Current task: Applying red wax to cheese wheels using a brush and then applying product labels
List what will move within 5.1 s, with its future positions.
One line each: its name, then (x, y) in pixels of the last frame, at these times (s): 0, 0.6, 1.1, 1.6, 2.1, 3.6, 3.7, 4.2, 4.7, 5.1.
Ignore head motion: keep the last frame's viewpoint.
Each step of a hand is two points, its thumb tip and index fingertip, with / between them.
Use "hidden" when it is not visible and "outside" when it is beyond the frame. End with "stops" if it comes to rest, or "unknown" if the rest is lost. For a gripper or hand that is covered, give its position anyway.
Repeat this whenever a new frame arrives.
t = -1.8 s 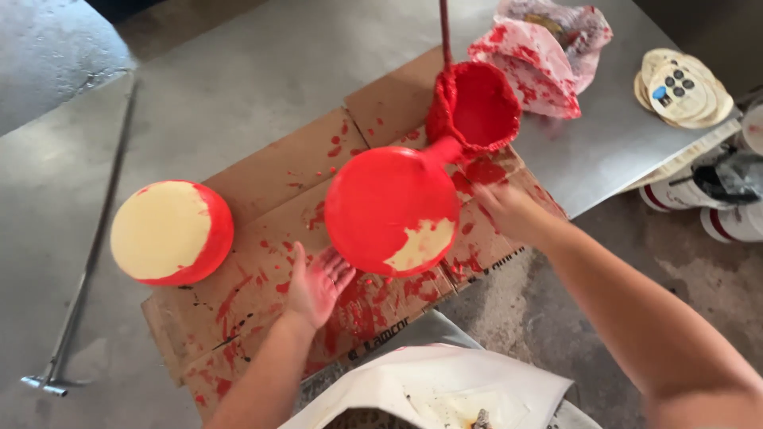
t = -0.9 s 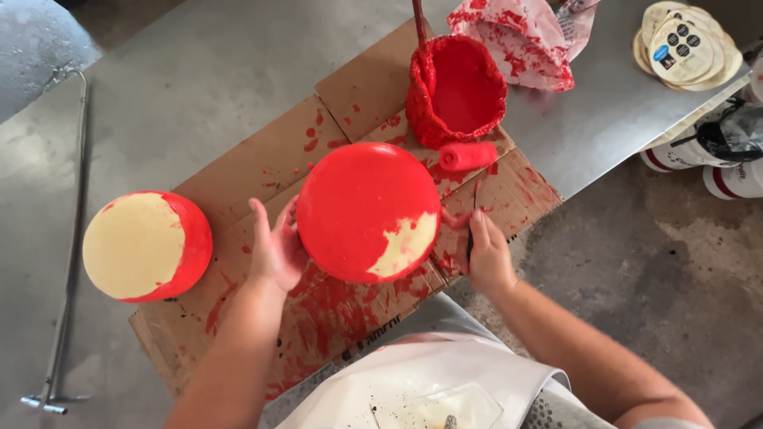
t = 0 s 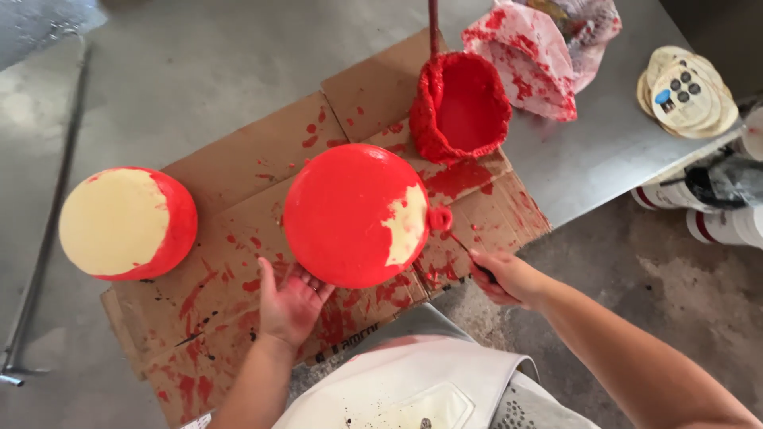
small paint roller with red head and black handle: (442, 220) (441, 218) (429, 226) (421, 212) (439, 186) (427, 255) (437, 233) (400, 251) (408, 245) (407, 216)
left hand: (257, 258)/(305, 257) (248, 297)/(302, 278) (252, 319)/(303, 299) (250, 333)/(297, 315) (245, 323)/(291, 310) (300, 342)/(338, 318) (302, 348)/(338, 322) (327, 337)/(360, 313) (334, 340)/(365, 319) (332, 346)/(364, 325)
right hand: (470, 252)/(483, 279) (476, 251)/(489, 275) (491, 260)/(490, 239) (505, 258)/(463, 234) (482, 256)/(461, 234) (472, 257)/(495, 276) (484, 237)/(508, 257) (443, 270)/(475, 292) (457, 260)/(485, 287) (463, 219)/(495, 215)

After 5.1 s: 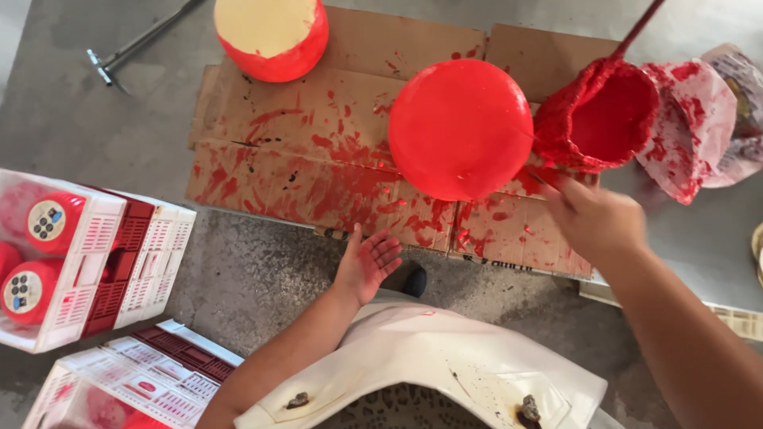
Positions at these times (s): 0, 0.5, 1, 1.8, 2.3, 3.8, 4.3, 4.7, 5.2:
small paint roller with red head and black handle: (501, 161) (487, 182) (521, 173) (397, 168) (550, 172) (487, 71) (514, 151) (309, 73) outside
left hand: (355, 227)/(387, 234) (369, 219)/(401, 229) (371, 213)/(401, 224) (353, 226)/(384, 230) (357, 221)/(388, 226) (267, 198)/(300, 206) (222, 221)/(250, 225) (158, 276)/(179, 275) (81, 414)/(101, 397)
right hand: (548, 193)/(577, 210) (541, 190)/(567, 204) (580, 191)/(600, 189) (428, 209)/(437, 235) (586, 218)/(597, 255) (515, 140)/(514, 148) (555, 199)/(550, 188) (349, 132)/(349, 117) outside/(3, 209)

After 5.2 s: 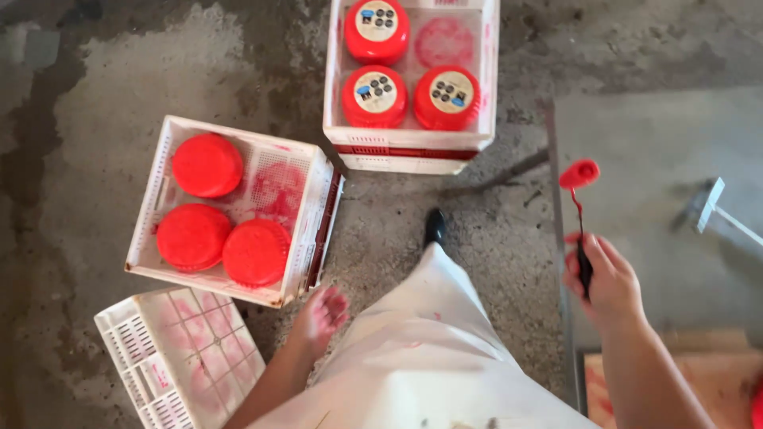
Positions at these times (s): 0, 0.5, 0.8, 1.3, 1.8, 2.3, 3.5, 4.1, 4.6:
small paint roller with red head and black handle: (579, 176) (497, 9) (467, 11) (393, 52) (396, 62) outside outside (623, 75) outside
left hand: (323, 286)/(336, 288) (330, 205)/(333, 211) (324, 213)/(324, 218) (328, 204)/(328, 210) (329, 202)/(330, 209) (335, 212)/(335, 218) (326, 235)/(326, 238) (294, 246)/(293, 254) (354, 261)/(348, 259)
right hand: (590, 236)/(570, 240) (510, 33)/(505, 38) (480, 21)/(474, 28) (411, 61)/(407, 65) (407, 78)/(406, 76) (392, 4)/(393, 20) outside (574, 130)/(565, 126) outside

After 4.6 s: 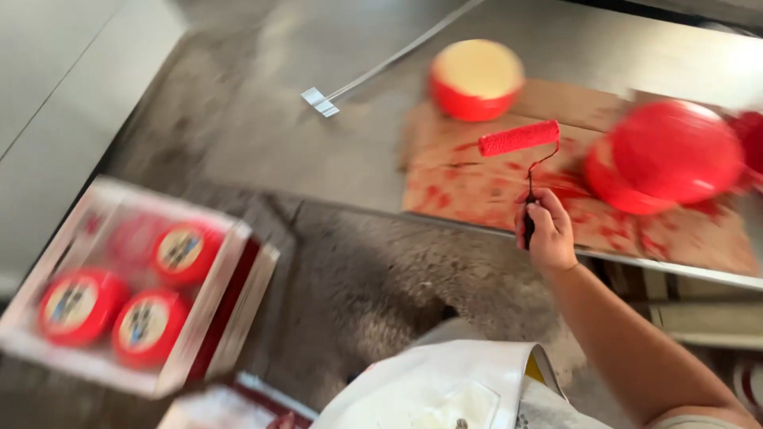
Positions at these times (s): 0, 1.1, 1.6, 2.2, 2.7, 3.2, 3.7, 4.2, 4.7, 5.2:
small paint roller with red head and black handle: (521, 139) (755, 177) stops
round Holanda cheese label: hidden outside outside outside outside (738, 113) (722, 118) (703, 131) (714, 119) (703, 125)
right hand: (531, 206)/(523, 199) (749, 219)/(742, 212) outside outside outside (715, 150)/(718, 145) outside (726, 144)/(732, 102) (734, 131)/(733, 107) (702, 106)/(694, 89)

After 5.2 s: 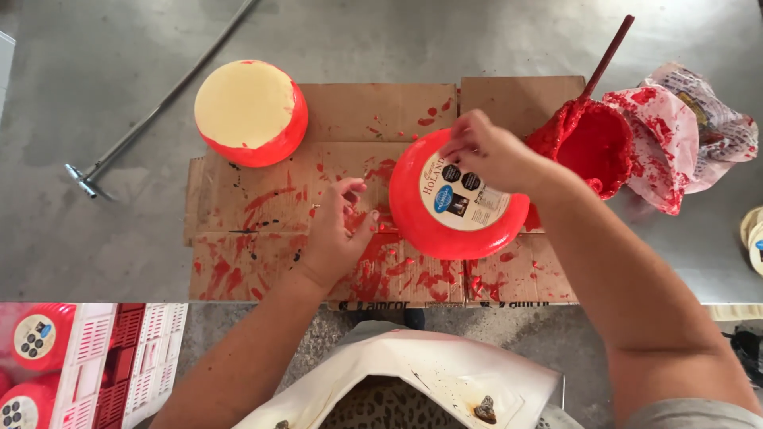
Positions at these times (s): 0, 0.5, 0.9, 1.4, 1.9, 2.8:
red waxed cheese wheel: (458, 195) (458, 195) (458, 195) (458, 195) (461, 196) (441, 184)
round Holanda cheese label: (464, 188) (468, 186) (469, 185) (464, 186) (466, 188) (441, 180)
left hand: (374, 215)/(361, 184) (472, 219)/(475, 158) (468, 220)/(475, 169) (449, 175)/(445, 134) (368, 185)/(404, 198) (341, 200)/(379, 194)
right hand: (467, 156)/(456, 134) (502, 164)/(498, 141) (501, 199)/(492, 185) (571, 171)/(568, 160) (563, 137)/(523, 163) (444, 106)/(428, 143)

